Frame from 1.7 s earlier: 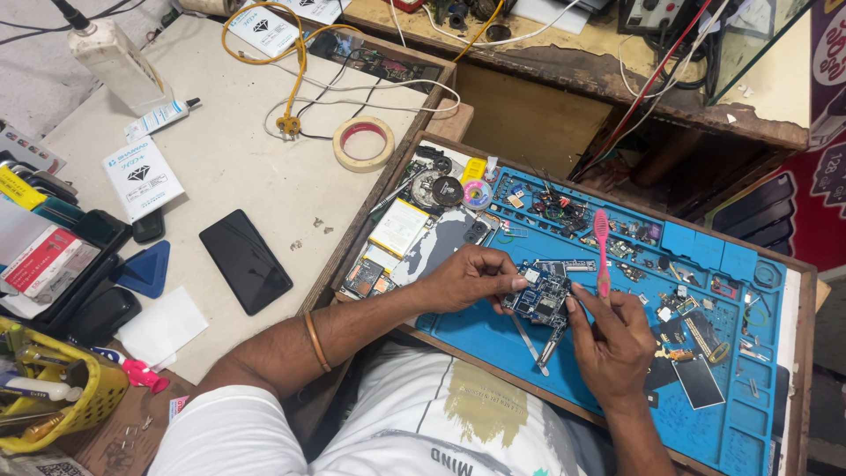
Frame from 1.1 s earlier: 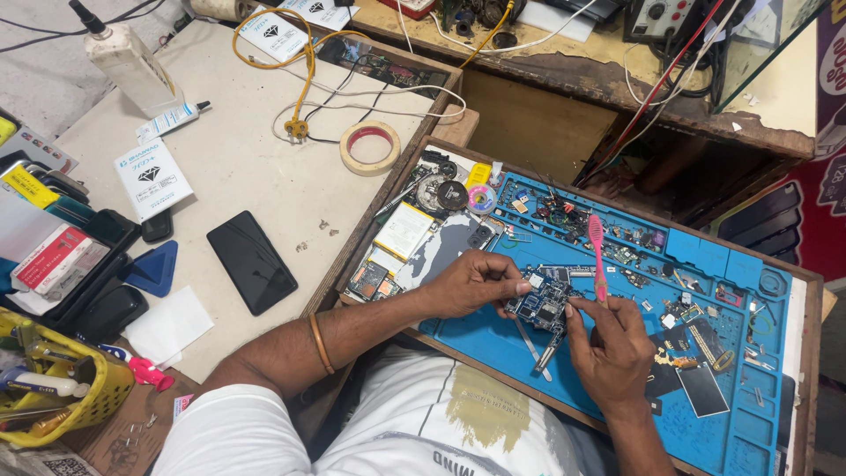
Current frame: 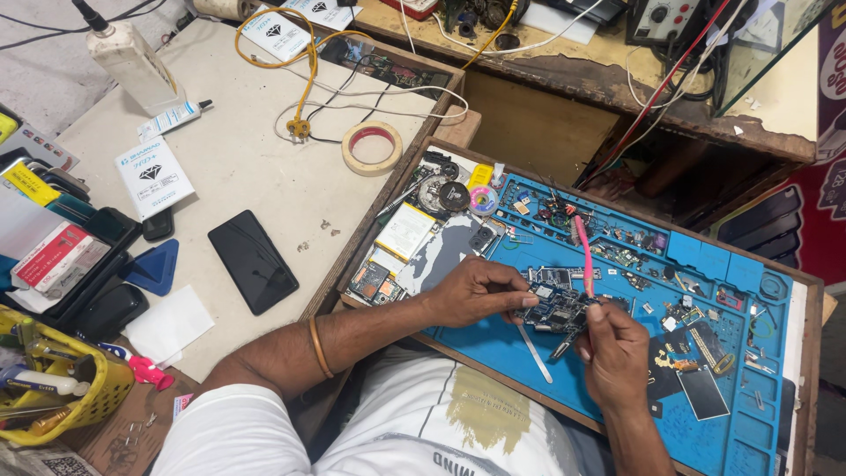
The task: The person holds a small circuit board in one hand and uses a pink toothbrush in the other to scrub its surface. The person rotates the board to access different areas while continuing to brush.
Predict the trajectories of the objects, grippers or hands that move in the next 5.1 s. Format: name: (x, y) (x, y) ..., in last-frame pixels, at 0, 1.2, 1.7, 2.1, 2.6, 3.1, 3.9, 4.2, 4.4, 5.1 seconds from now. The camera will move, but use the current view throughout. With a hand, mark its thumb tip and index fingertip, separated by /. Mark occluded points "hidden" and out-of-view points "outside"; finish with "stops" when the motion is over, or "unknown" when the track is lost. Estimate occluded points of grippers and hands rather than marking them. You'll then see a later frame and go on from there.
small blue circuit board: (558, 311) (553, 279) (552, 279) (551, 279) (552, 280) (551, 276) (549, 273) (548, 274) (546, 274) (542, 279)
pink toothbrush: (588, 270) (572, 243) (576, 243) (569, 243) (562, 244) (583, 265) (604, 270) (603, 270) (599, 269) (591, 269)
left hand: (528, 302)/(529, 306) (516, 269)/(523, 274) (520, 270)/(523, 270) (519, 268)/(537, 245) (518, 274)/(538, 248) (513, 264)/(526, 243) (513, 266)/(523, 245) (515, 275)/(527, 239) (516, 273)/(531, 246) (519, 282)/(535, 239)
right hand: (596, 306)/(579, 319) (571, 312)/(561, 309) (573, 308)/(562, 314) (575, 307)/(562, 316) (582, 307)/(568, 315) (581, 309)/(567, 310) (576, 307)/(585, 299) (581, 305)/(581, 299) (580, 304)/(581, 299) (574, 305)/(578, 302)

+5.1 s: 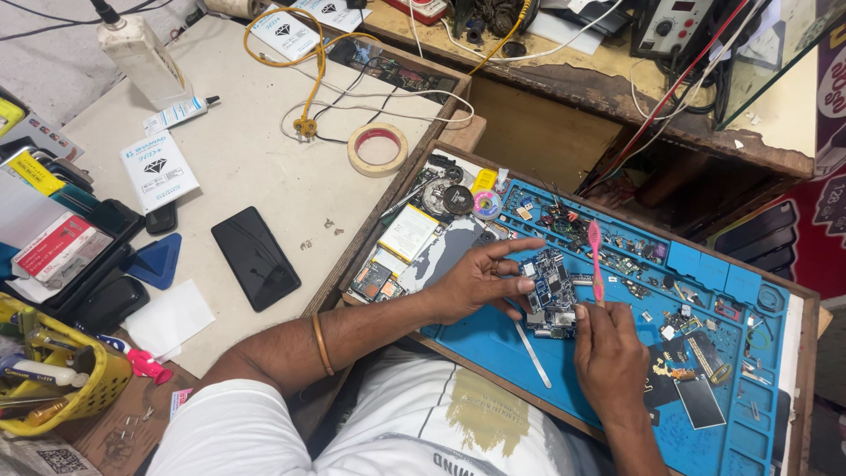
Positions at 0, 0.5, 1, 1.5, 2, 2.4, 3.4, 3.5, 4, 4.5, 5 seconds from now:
small blue circuit board: (549, 283) (544, 277) (539, 284) (529, 283) (539, 274) stops
pink toothbrush: (598, 274) (585, 277) (572, 278) (555, 287) (548, 240) (550, 240) (546, 240) (546, 240) (552, 242) (566, 283) (570, 280)
left hand: (527, 285)/(543, 242) (521, 270)/(539, 244) (523, 287)/(536, 232) (514, 280)/(541, 239) (514, 260)/(541, 237) (519, 259)/(537, 238) (518, 258)/(536, 238) (519, 259)/(536, 239) (520, 259)/(541, 241) (525, 274)/(541, 248) (518, 266)/(533, 241)
right hand: (580, 310)/(584, 307) (564, 319)/(571, 310) (562, 315)/(559, 303) (544, 323)/(540, 320) (563, 317)/(548, 328) (558, 317)/(548, 330) (555, 318)/(547, 333) (556, 319)/(545, 331) (558, 315)/(543, 320) (561, 312)/(547, 313) (562, 313)/(551, 315)

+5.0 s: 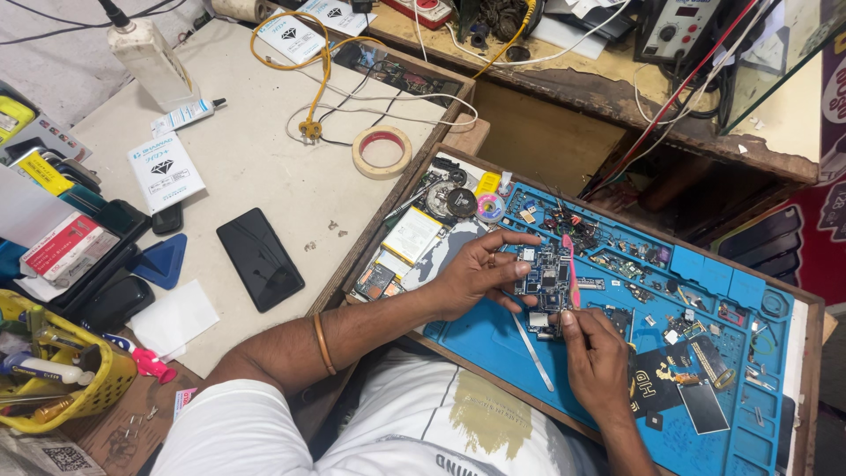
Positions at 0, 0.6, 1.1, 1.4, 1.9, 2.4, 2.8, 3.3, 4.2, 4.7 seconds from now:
small blue circuit board: (547, 276) (553, 275) (554, 273) (554, 272) (554, 273) (555, 287) (558, 310) (558, 313) (552, 304) (551, 306)
pink toothbrush: (574, 282) (583, 281) (584, 292) (584, 294) (581, 298) (595, 275) (596, 275) (591, 276) (624, 277) (616, 277)
left hand: (522, 268)/(538, 243) (521, 259)/(538, 235) (515, 247)/(531, 262) (516, 250)/(533, 259) (520, 255)/(530, 265) (522, 267)/(531, 273) (531, 291)/(538, 297) (531, 294)/(539, 298) (530, 285)/(536, 294) (527, 287)/(534, 294)
right hand: (566, 315)/(555, 317) (571, 313)/(563, 314) (570, 313)/(561, 316) (571, 314)/(561, 316) (573, 316)/(559, 324) (581, 314)/(571, 315) (595, 312)/(580, 317) (593, 316)/(577, 314) (584, 317)/(592, 302) (578, 319)/(587, 305)

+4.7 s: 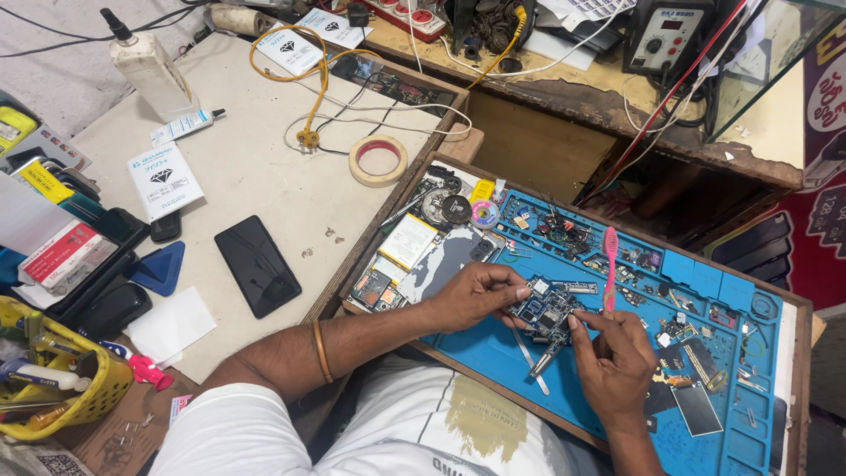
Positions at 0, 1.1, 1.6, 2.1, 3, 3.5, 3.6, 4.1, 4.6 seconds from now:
small blue circuit board: (546, 311) (555, 319) (555, 318) (554, 318) (555, 318) (550, 323) (550, 323) (546, 296) (543, 268)
pink toothbrush: (609, 282) (601, 276) (603, 275) (589, 277) (594, 276) (588, 280) (589, 280) (604, 276) (585, 281)
left hand: (522, 292)/(530, 299) (525, 308)/(533, 310) (526, 307)/(532, 311) (524, 307)/(534, 308) (527, 308)/(534, 310) (531, 315)/(529, 323) (529, 316)/(527, 324) (520, 283)/(516, 296) (508, 251)/(504, 267)
right hand: (573, 323)/(581, 310) (590, 318)/(581, 313) (588, 317)/(582, 310) (591, 315)/(576, 323) (590, 313)/(579, 320) (585, 316)/(572, 319) (585, 316)/(571, 320) (594, 311)/(579, 306) (575, 318)/(564, 321)

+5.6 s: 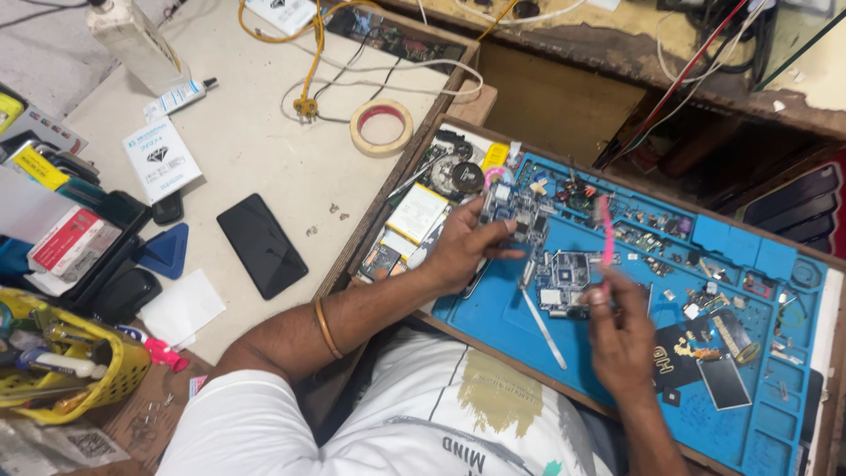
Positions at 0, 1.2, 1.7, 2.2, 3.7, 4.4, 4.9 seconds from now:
small blue circuit board: (517, 219) (523, 225) (518, 214) (528, 236) (513, 216) (496, 174) (504, 188)
pink toothbrush: (608, 249) (566, 266) (573, 271) (610, 267) (569, 276) (555, 275) (525, 279)
left hand: (511, 224)/(517, 206) (513, 225)/(521, 202) (507, 214)/(513, 200) (516, 239)/(528, 222) (503, 218)/(511, 201) (484, 177)/(482, 168) (496, 192)/(493, 181)
right hand: (596, 296)/(598, 270) (578, 309)/(584, 276) (587, 313)/(589, 279) (612, 304)/(621, 272) (582, 317)/(588, 283) (570, 307)/(572, 276) (541, 311)/(541, 280)

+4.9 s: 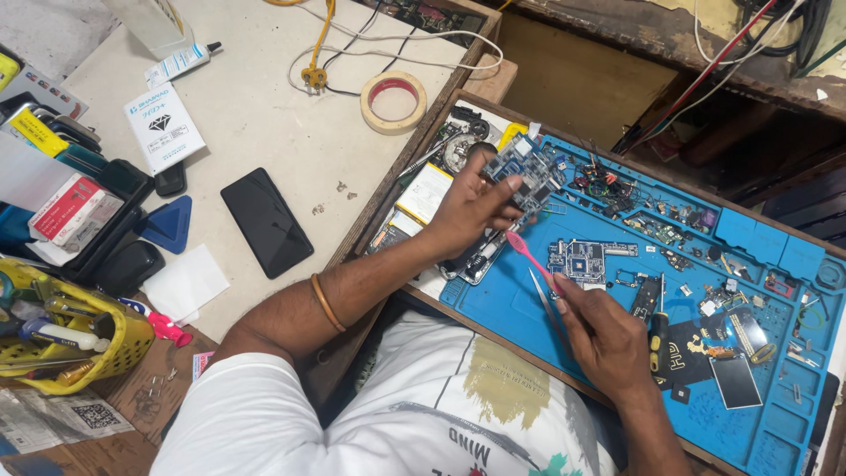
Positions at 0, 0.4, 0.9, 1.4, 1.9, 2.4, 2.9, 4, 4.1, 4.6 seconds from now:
small blue circuit board: (525, 176) (531, 181) (529, 185) (529, 183) (528, 188) (526, 187) (527, 179) (530, 188) (532, 190) (533, 198)
pink toothbrush: (543, 272) (548, 265) (532, 274) (528, 277) (537, 268) (531, 277) (567, 266) (595, 256) (595, 256) (586, 256)
left hand: (515, 180)/(512, 168) (522, 192)/(518, 174) (520, 191)/(516, 174) (521, 192)/(515, 173) (520, 195)/(513, 174) (519, 192)/(514, 173) (515, 187)/(511, 169) (519, 192)/(522, 162) (522, 196)/(524, 165) (524, 204)/(526, 168)
right hand: (559, 305)/(560, 274) (566, 301)/(565, 269) (553, 310)/(548, 280) (549, 312)/(544, 281) (557, 307)/(554, 278) (551, 313)/(547, 284) (584, 301)/(586, 271) (603, 292)/(612, 264) (603, 292)/(613, 263) (592, 294)/(600, 264)

